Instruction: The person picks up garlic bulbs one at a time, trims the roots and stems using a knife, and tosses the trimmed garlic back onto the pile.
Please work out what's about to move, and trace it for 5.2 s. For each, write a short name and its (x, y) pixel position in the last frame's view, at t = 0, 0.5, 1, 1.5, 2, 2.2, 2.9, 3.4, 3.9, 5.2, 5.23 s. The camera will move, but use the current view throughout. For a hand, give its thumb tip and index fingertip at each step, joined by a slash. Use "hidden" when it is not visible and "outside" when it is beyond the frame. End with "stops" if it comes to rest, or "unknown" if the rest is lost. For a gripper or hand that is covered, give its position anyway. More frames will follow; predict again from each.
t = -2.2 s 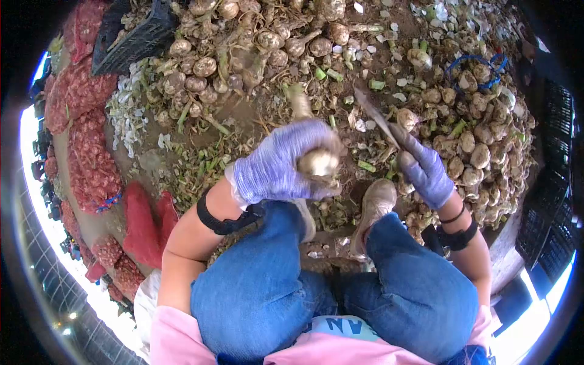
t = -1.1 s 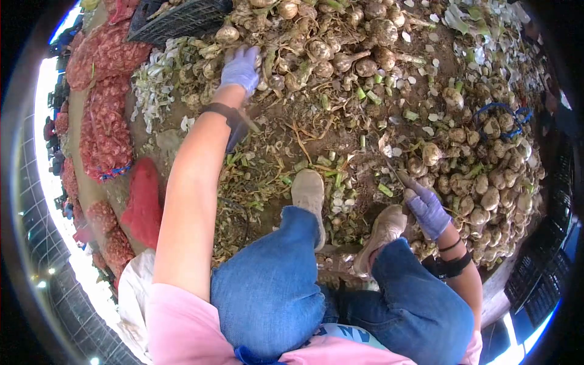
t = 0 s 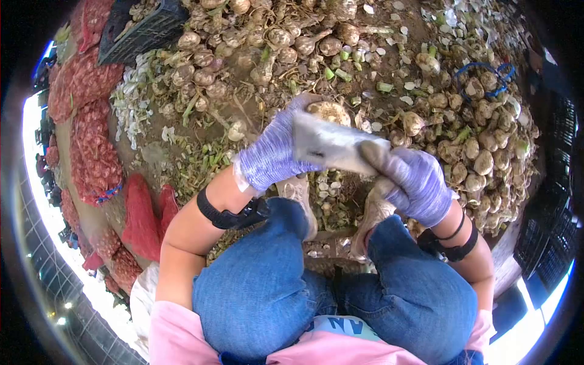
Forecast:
wide-bladed knife: (338, 146) (311, 180) (388, 118) (383, 151) (366, 148) (359, 133) (309, 180) (386, 119) (390, 163) (314, 165) (315, 166)
garlic bulb: (327, 117) (338, 139) (326, 169) (299, 131) hidden hidden hidden hidden hidden hidden hidden
garlic bulb: (237, 130) (237, 130) (237, 130) (237, 130) (238, 127) (259, 115) (335, 139) (335, 169) (270, 147) (430, 118) (430, 118)
left hand: (339, 168)/(341, 105) (352, 199)/(346, 121) (337, 190)/(344, 152) (324, 134)/(322, 117) (252, 132)/(234, 126) (271, 128)/(254, 103) (347, 194)/(336, 113) (336, 198)/(351, 149) (278, 138)/(278, 126) (347, 162)/(345, 121) (351, 166)/(350, 122)
right hand: (375, 186)/(362, 145) (359, 199)/(335, 169) (410, 160)/(402, 131) (396, 171)/(391, 159) (386, 172)/(381, 153) (385, 169)/(379, 143) (358, 204)/(335, 171) (408, 159)/(404, 131) (398, 175)/(392, 162) (359, 197)/(338, 158) (359, 198)/(338, 159)

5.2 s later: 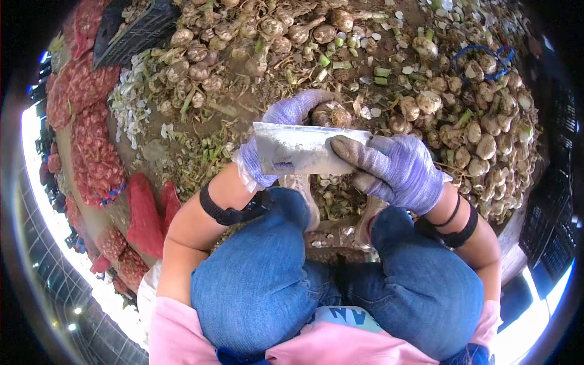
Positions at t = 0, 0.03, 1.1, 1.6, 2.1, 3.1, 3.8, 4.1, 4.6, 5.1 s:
wide-bladed knife: (308, 150) (309, 150) (337, 125) (373, 139) (363, 106) (362, 94) (388, 146) (376, 142) (372, 132) (339, 103)
garlic bulb: (330, 116) (331, 116) (334, 163) hidden hidden hidden hidden hidden hidden hidden
garlic bulb: (281, 46) (281, 46) (281, 46) (285, 54) (290, 65) (331, 145) (290, 139) (483, 123) hidden hidden
garlic bulb: hidden hidden hidden hidden hidden (255, 64) (255, 64) (255, 64) (245, 85) (308, 102)
left hand: (342, 145)/(340, 104) (347, 149)/(345, 105) (341, 165)/(333, 152) (312, 51)/(297, 14) (297, 77)/(283, 46) (347, 172)/(344, 113) (319, 138)/(304, 119) (382, 87)/(384, 50) (254, 95)/(244, 77) (322, 116)/(331, 94)
right hand: (358, 182)/(333, 141) (358, 183)/(332, 143) (380, 157)/(365, 137) (384, 156)/(377, 142) (387, 145)/(381, 114) (392, 148)/(388, 117) (394, 158)/(387, 145) (385, 156)/(375, 145) (386, 154)/(380, 135) (376, 160)/(368, 109)

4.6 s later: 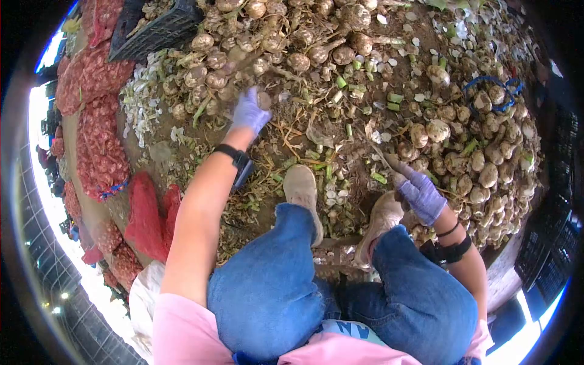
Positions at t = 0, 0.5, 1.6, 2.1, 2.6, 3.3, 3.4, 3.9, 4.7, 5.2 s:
wide-bladed knife: (383, 159) (360, 133) (350, 157) (328, 185) (395, 134) (378, 163) (376, 166) (383, 164) (394, 111) (411, 107)
garlic bulb: (262, 99) (334, 131) hidden (349, 149) (340, 170) (459, 174) (499, 201) hidden hidden hidden
garlic bulb: hidden hidden hidden hidden hidden hidden hidden (221, 82) (380, 152) (385, 151)
left hand: (269, 109)/(261, 90) (344, 145)/(352, 122) (355, 176)/(363, 136) (365, 203)/(371, 151) (351, 201)/(364, 156) (391, 162)/(401, 87) (327, 102)/(320, 52) (236, 89)/(219, 67) (370, 132)/(373, 125) (380, 189)/(387, 120)
right hand: (395, 180)/(390, 162) (388, 189)/(386, 140) (388, 202)/(379, 154) (373, 213)/(354, 178) (411, 181)/(408, 147) (391, 191)/(384, 169) (393, 191)/(387, 168) (392, 185)/(388, 159) (390, 179)/(392, 118) (403, 170)/(407, 114)

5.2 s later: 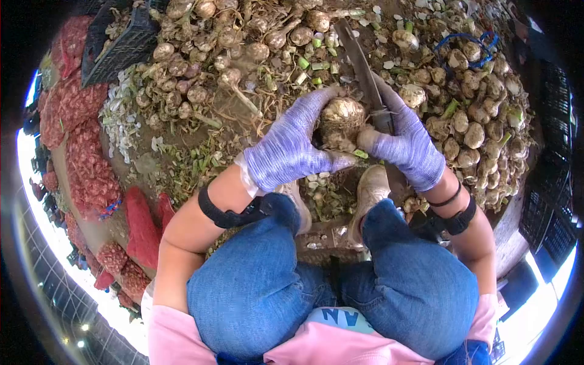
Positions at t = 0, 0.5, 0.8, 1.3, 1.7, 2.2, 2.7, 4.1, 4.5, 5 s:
wide-bladed knife: (361, 69) (355, 63) (286, 162) (291, 173) (403, 74) (346, 111) (362, 138) (281, 171) (305, 162) (351, 101)
garlic bulb: (342, 121) (313, 114) (309, 110) (309, 123) (297, 144) (288, 163) (311, 96) hidden hidden hidden
garlic bulb: (230, 78) (230, 78) (230, 78) (230, 78) (230, 78) (230, 78) (230, 78) (307, 121) (314, 127) (295, 157)
left hand: (345, 163)/(340, 89) (336, 159)/(314, 80) (341, 173)/(325, 91) (338, 174)/(311, 90) (324, 172)/(287, 90) (311, 191)/(299, 165) (294, 87)/(297, 61) (324, 170)/(308, 89) (332, 173)/(311, 108) (315, 182)/(309, 148)
right hand: (361, 137)/(363, 79) (377, 139)/(372, 80) (348, 188)/(317, 155) (346, 186)/(310, 160) (398, 118)/(396, 88) (385, 159)/(366, 118) (371, 155)/(365, 139) (336, 189)/(299, 161) (344, 181)/(322, 155) (381, 144)/(369, 110)

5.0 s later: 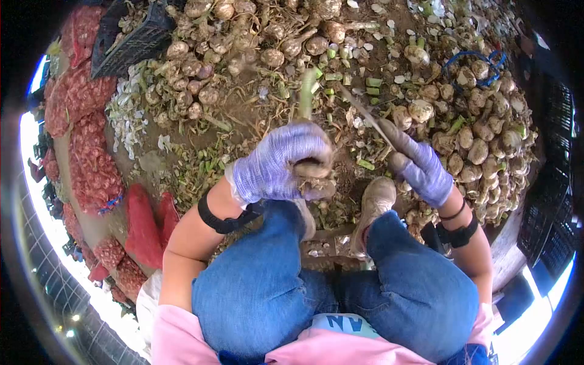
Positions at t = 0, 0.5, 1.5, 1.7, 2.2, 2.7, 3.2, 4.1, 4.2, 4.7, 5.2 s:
wide-bladed knife: (367, 116) (386, 143) (348, 137) (318, 138) (303, 163) (382, 103) (343, 129) (348, 138) (339, 136) (299, 169) (333, 163)
garlic bulb: (312, 167) (253, 132) hidden hidden hidden hidden hidden hidden hidden hidden hidden
garlic bulb: hidden hidden (222, 103) (274, 106) (323, 126) (326, 165) (313, 173) hidden hidden hidden hidden
garlic bulb: hidden hidden hidden (236, 100) (236, 100) (236, 100) (236, 100) (250, 95) (265, 99) (320, 130) (322, 144)
left hand: (330, 192)/(328, 160) (270, 122)/(268, 123) (232, 116)/(221, 96) (285, 136)/(274, 86) (340, 164)/(335, 103) (342, 180)/(342, 136) (318, 189)/(315, 169) (264, 108)/(246, 83) (283, 115)/(263, 80) (344, 177)/(340, 115) (342, 181)/(322, 119)
right hand: (394, 159)/(383, 125) (393, 167)/(388, 146) (366, 166)/(359, 135) (356, 175)/(340, 138) (355, 190)/(322, 160) (394, 153)/(393, 130) (382, 178)/(367, 134) (373, 171)/(366, 141) (368, 174)/(359, 138) (349, 197)/(318, 163) (371, 172)/(361, 144)

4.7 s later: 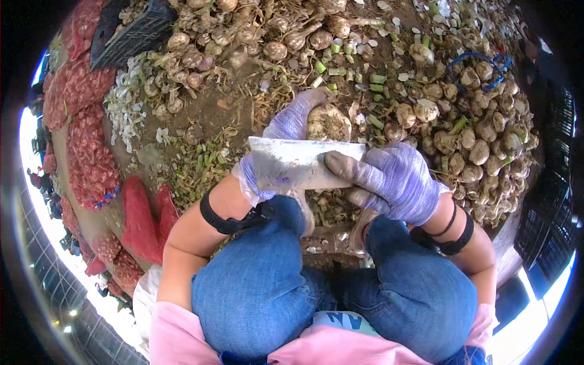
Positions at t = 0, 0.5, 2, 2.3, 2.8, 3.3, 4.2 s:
wide-bladed knife: (303, 164) (336, 159) (362, 132) (324, 158) (312, 184) (382, 138) (361, 154)
garlic bulb: (328, 124) (329, 139) hidden hidden hidden hidden hidden
garlic bulb: hidden hidden (282, 124) (317, 128) (329, 148) (319, 176) (387, 44)
left hand: (350, 174)/(347, 110) (346, 178)/(328, 113) (294, 139)/(290, 109) (306, 123)/(336, 114) (313, 117)/(349, 135) (327, 196)/(334, 167) (322, 143)/(325, 125)
right hand: (353, 194)/(324, 159) (374, 169)/(366, 141) (384, 167)/(378, 137) (364, 193)/(347, 153) (361, 199)/(333, 170) (401, 170)/(388, 135) (378, 175)/(372, 159)

